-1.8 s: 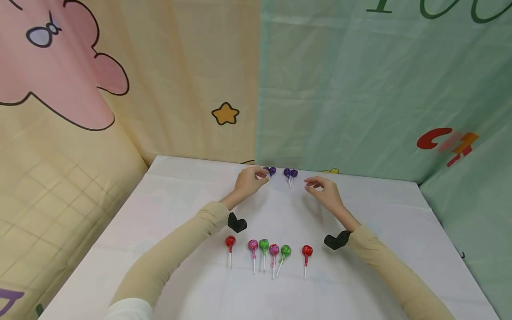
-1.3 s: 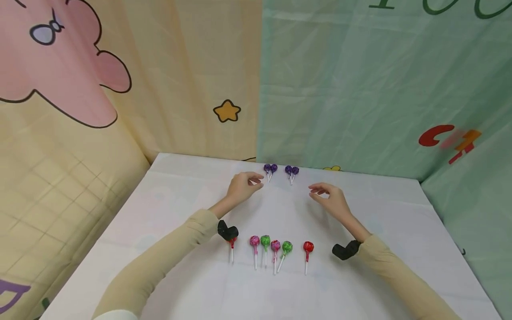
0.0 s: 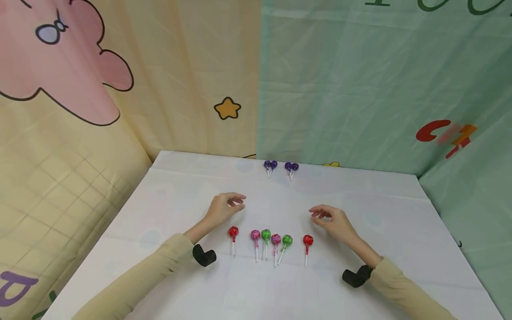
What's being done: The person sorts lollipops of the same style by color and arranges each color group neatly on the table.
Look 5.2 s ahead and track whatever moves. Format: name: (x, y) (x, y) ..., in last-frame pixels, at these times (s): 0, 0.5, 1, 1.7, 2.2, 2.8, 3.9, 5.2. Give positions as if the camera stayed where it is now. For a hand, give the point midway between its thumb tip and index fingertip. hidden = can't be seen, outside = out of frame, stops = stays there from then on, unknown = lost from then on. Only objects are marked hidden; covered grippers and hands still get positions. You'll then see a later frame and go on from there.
left hand: (243, 203) (236, 215) (236, 224) (236, 231) stops
right hand: (309, 217) (309, 228) (308, 234) (306, 239) stops

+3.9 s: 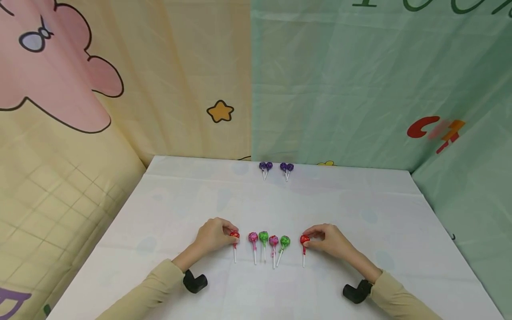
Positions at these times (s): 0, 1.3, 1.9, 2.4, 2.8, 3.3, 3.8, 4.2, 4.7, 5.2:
red lollipop: (235, 241) (234, 241) (238, 229) (249, 216) (257, 214) (262, 211) (263, 202) (260, 194) (262, 188) (262, 186)
red lollipop: (305, 244) (304, 244) (305, 235) (299, 222) (294, 218) (287, 213) (281, 205) (276, 196) (273, 189) (270, 186)
left hand: (237, 238) (235, 237) (238, 225) (249, 211) (257, 210) (262, 206) (262, 198) (260, 189) (261, 182) (260, 180)
right hand: (302, 242) (302, 241) (303, 233) (299, 219) (293, 215) (286, 210) (280, 202) (275, 194) (272, 186) (270, 183)

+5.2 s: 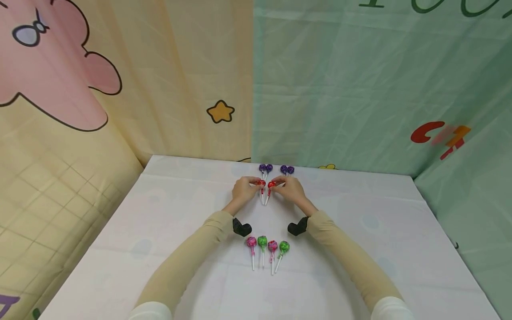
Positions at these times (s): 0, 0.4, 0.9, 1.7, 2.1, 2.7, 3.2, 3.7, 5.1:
left hand: (260, 182) (260, 181) (259, 183) (259, 184) (259, 184) (259, 184) (259, 183) (253, 184) (256, 217)
right hand: (270, 185) (268, 183) (267, 184) (267, 184) (267, 184) (267, 184) (268, 183) (272, 186) (281, 220)

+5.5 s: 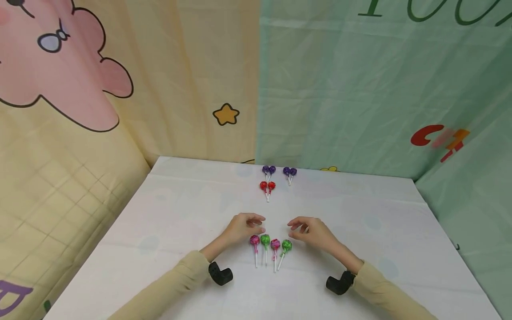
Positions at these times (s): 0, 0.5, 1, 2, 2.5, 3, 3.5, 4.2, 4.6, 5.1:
green lollipop: (266, 244) (266, 244) (266, 244) (267, 244) (266, 243) (265, 234) (264, 219) (265, 207) stops
green lollipop: (285, 250) (285, 250) (285, 249) (285, 249) (287, 248) (290, 238) (285, 221) (277, 207) (273, 206) (271, 206)
left hand: (263, 226) (266, 237) (267, 239) (268, 241) (267, 240) (265, 231) (264, 214) (264, 202) stops
right hand: (287, 232) (286, 244) (285, 247) (285, 248) (287, 247) (290, 236) (285, 219) (276, 205) (273, 203) (270, 203)

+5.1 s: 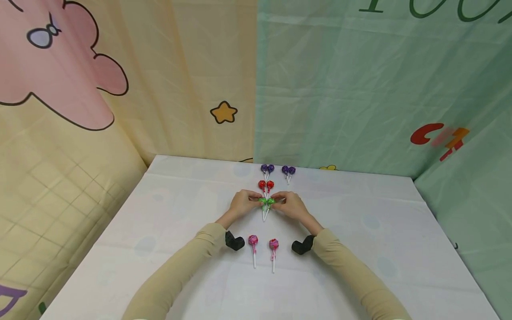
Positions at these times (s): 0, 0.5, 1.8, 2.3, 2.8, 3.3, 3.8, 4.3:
pink lollipop: (254, 245) (254, 245) (254, 245) (254, 245) (254, 245) (254, 244) (254, 245) (258, 235)
left hand: (261, 201) (261, 200) (254, 206) (250, 220) (254, 234) (254, 239) (254, 241) (257, 231)
right hand: (269, 203) (270, 203) (278, 214) (277, 230) (274, 242) (270, 245) (270, 247) (273, 236)

